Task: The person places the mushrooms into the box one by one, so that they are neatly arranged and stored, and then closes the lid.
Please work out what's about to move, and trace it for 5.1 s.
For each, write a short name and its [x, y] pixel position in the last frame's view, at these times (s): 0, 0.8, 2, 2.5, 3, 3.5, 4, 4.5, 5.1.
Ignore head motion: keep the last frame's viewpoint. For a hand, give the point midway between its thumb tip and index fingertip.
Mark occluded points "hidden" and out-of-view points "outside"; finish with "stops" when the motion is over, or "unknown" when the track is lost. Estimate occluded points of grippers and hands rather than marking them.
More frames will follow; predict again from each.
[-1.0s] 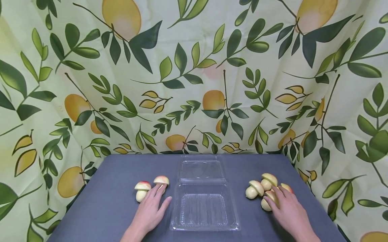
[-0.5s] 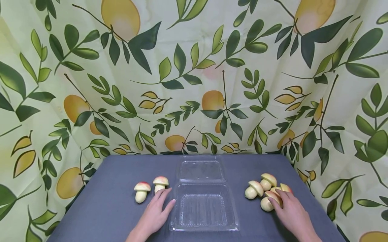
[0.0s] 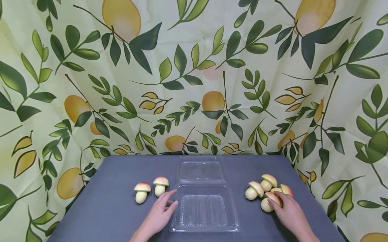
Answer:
red-capped toy mushroom: [270, 202] [268, 205] [248, 201] [234, 195] [219, 194] [206, 190] [196, 192] [193, 197] [187, 197]
right hand: [275, 197] [272, 201] [250, 195] [237, 191] [221, 190] [208, 186] [198, 188] [194, 194] [191, 195]

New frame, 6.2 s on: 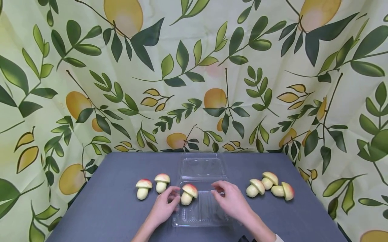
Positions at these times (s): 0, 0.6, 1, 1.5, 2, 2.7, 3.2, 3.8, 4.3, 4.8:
red-capped toy mushroom: [255, 188] [255, 188] [255, 188] [255, 188] [255, 188] [253, 190] [247, 187] [233, 184] [219, 189] [210, 192]
right hand: [213, 191] [235, 185] [250, 184] [262, 181] [261, 183] [257, 186] [252, 183] [238, 180] [222, 185] [212, 189]

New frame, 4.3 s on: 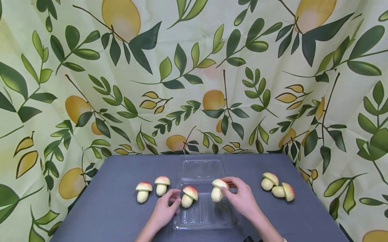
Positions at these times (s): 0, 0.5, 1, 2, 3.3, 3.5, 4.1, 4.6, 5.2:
red-capped toy mushroom: [219, 190] [210, 193] [204, 196] [206, 199] [204, 196] stops
right hand: [222, 186] [212, 190] [206, 193] [211, 198] [234, 190] [248, 188] [282, 186] [292, 188] [291, 189]

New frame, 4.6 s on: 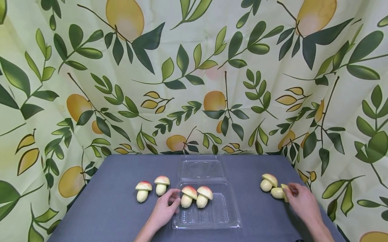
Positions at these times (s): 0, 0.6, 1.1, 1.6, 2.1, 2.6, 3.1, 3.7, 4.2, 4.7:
red-capped toy mushroom: [283, 193] [282, 195] [277, 194] [258, 192] [238, 189] [226, 192] [221, 195] stops
right hand: [291, 189] [290, 190] [283, 189] [262, 187] [242, 184] [228, 189] [223, 192] [219, 194] [218, 192] [220, 189]

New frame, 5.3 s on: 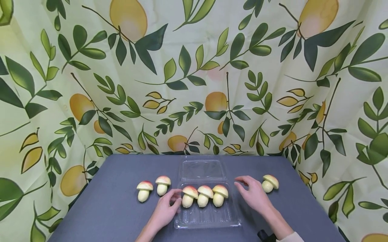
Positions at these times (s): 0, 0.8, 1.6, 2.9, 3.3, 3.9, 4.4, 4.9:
red-capped toy mushroom: [270, 183] [270, 183] [269, 183] [259, 190] [254, 192] [244, 193] [237, 198] [228, 206]
right hand: [237, 183] [265, 175] [274, 178] [264, 185] [258, 187] [247, 188] [240, 193] [229, 203]

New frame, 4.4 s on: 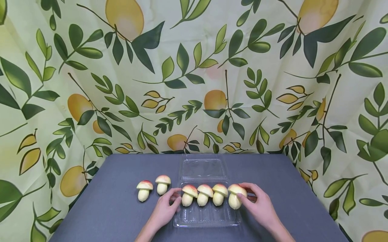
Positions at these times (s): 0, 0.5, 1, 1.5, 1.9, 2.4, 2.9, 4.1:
red-capped toy mushroom: [236, 196] [228, 205] [225, 209] stops
left hand: [183, 196] [183, 196] [183, 196] [183, 196] [183, 196] [183, 195] [183, 195] [171, 187]
right hand: [240, 191] [229, 202] [225, 208] [225, 212] [227, 208] [234, 196] stops

